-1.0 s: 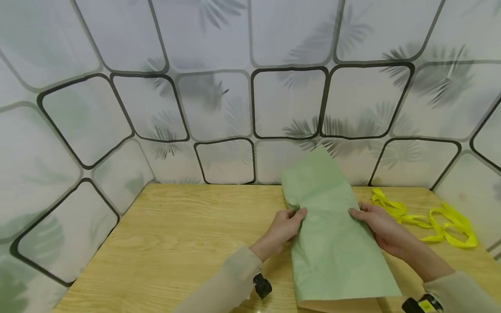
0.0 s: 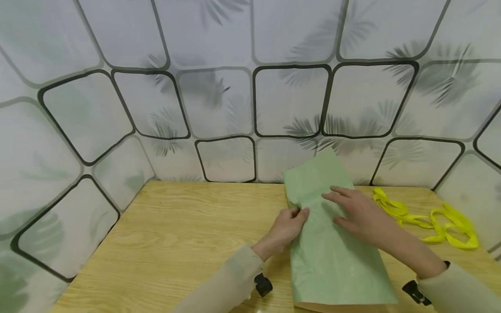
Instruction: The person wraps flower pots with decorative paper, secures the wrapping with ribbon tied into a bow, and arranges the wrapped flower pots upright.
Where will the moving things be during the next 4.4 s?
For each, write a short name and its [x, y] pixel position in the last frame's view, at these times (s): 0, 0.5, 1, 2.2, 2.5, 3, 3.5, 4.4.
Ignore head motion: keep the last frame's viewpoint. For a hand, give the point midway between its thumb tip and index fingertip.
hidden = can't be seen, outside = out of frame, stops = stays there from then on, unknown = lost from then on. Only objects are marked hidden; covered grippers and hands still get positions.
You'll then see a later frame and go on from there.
green and peach wrapping paper: [330, 237] [324, 236] [322, 235] [322, 240] [320, 239] [315, 224] [316, 215] [305, 214]
potted yellow sunflowers: hidden [369, 215] [365, 211] [361, 207] [355, 203] [344, 193] [315, 181] [315, 182]
left hand: [309, 213] [307, 211] [301, 211] [305, 215] [304, 214] [305, 217] [312, 222] [257, 213]
right hand: [327, 210] [319, 223] [319, 221] [314, 210] [310, 220] [317, 222] [317, 221] [305, 216]

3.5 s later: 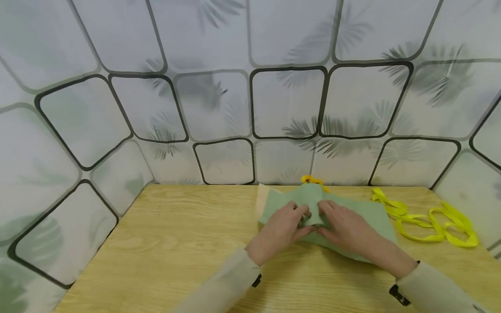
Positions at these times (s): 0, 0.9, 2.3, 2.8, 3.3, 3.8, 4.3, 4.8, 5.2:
green and peach wrapping paper: [315, 216] [304, 215] [295, 219] [295, 218] [298, 218] [297, 218] [302, 220] [304, 221] [308, 220]
potted yellow sunflowers: [313, 182] [313, 182] [292, 187] stops
left hand: [311, 223] [257, 214] [236, 224] [238, 223] [240, 212] [247, 205] [266, 217] [266, 218] [274, 216]
right hand: [316, 222] [304, 217] [276, 225] stops

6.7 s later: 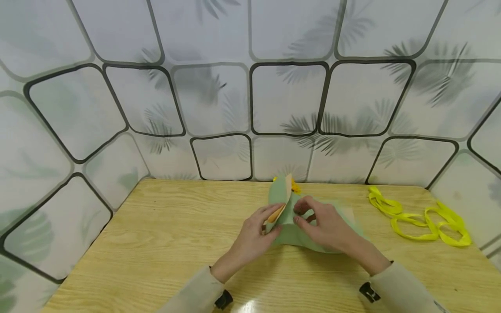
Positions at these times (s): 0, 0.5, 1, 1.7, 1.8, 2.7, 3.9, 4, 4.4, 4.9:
green and peach wrapping paper: [289, 221] [294, 225] [297, 228] [290, 219] [290, 219] [289, 220] [314, 223] [314, 222] [314, 222] [315, 217]
potted yellow sunflowers: [294, 186] [278, 179] [280, 180] [281, 179] [281, 179] [283, 180] [278, 180] stops
left hand: [282, 215] [285, 217] [287, 221] [291, 226] [291, 224] [289, 225] [288, 226] [288, 225] [295, 221] [295, 221]
right hand: [294, 214] [295, 204] [295, 205] [294, 212] [294, 213] [293, 223] [344, 202] [351, 207] [346, 220] [349, 206]

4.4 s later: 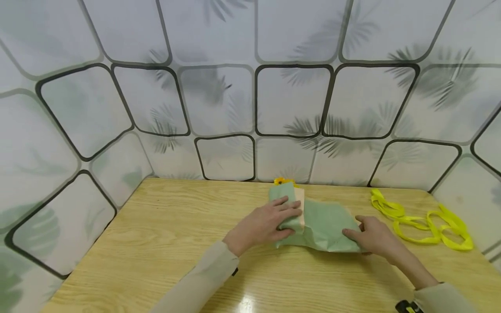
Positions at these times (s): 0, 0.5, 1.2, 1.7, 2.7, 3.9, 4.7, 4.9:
green and peach wrapping paper: [316, 223] [318, 218] [315, 217] [317, 217] [310, 214] [292, 214] [288, 213] [287, 212]
left hand: [297, 222] [298, 222] [298, 222] [299, 222] [298, 222] [291, 220] [281, 221] [280, 216]
right hand: [348, 222] [351, 208] [346, 198] [334, 215] [313, 225] [298, 214] [294, 216] [291, 220]

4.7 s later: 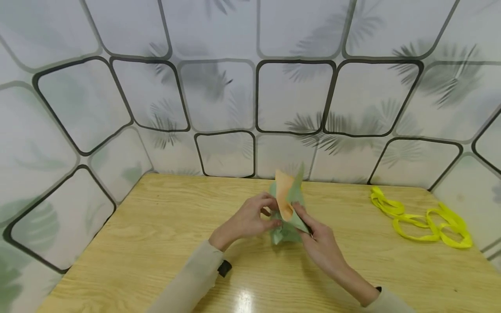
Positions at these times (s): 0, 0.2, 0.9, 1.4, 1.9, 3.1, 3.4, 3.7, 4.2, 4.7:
potted yellow sunflowers: [283, 177] [284, 177] [286, 176] [295, 180] [303, 184] [292, 177] stops
left hand: [281, 219] [280, 213] [285, 177] [296, 177] [277, 177] [279, 206] unknown
right hand: [295, 213] [292, 217] [288, 225] [290, 226] [293, 228] [294, 218] [293, 219] [293, 219] [292, 221] [292, 226]

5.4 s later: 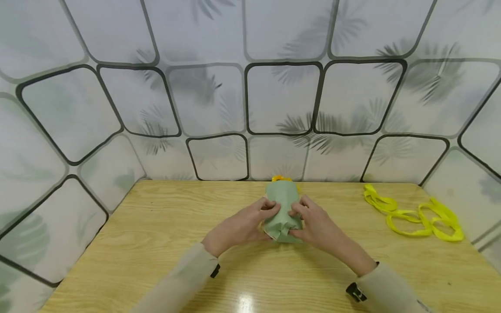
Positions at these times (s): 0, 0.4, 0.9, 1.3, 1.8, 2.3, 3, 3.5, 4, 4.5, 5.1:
green and peach wrapping paper: [283, 211] [283, 212] [282, 212] [282, 211] [278, 217] stops
potted yellow sunflowers: [281, 178] [281, 179] [280, 178] [276, 180] [275, 183] [272, 186] stops
yellow ribbon: [380, 201] [380, 201] [380, 201] [380, 201] [380, 201] [380, 201] [380, 201] [374, 198] [376, 196] [378, 194] [330, 185]
left hand: [277, 223] [278, 222] [276, 225] [276, 224] [271, 231] [271, 237] [277, 242] stops
right hand: [291, 228] [289, 228] [288, 225] [288, 226] [284, 233] [283, 237] [304, 220] [377, 200] unknown

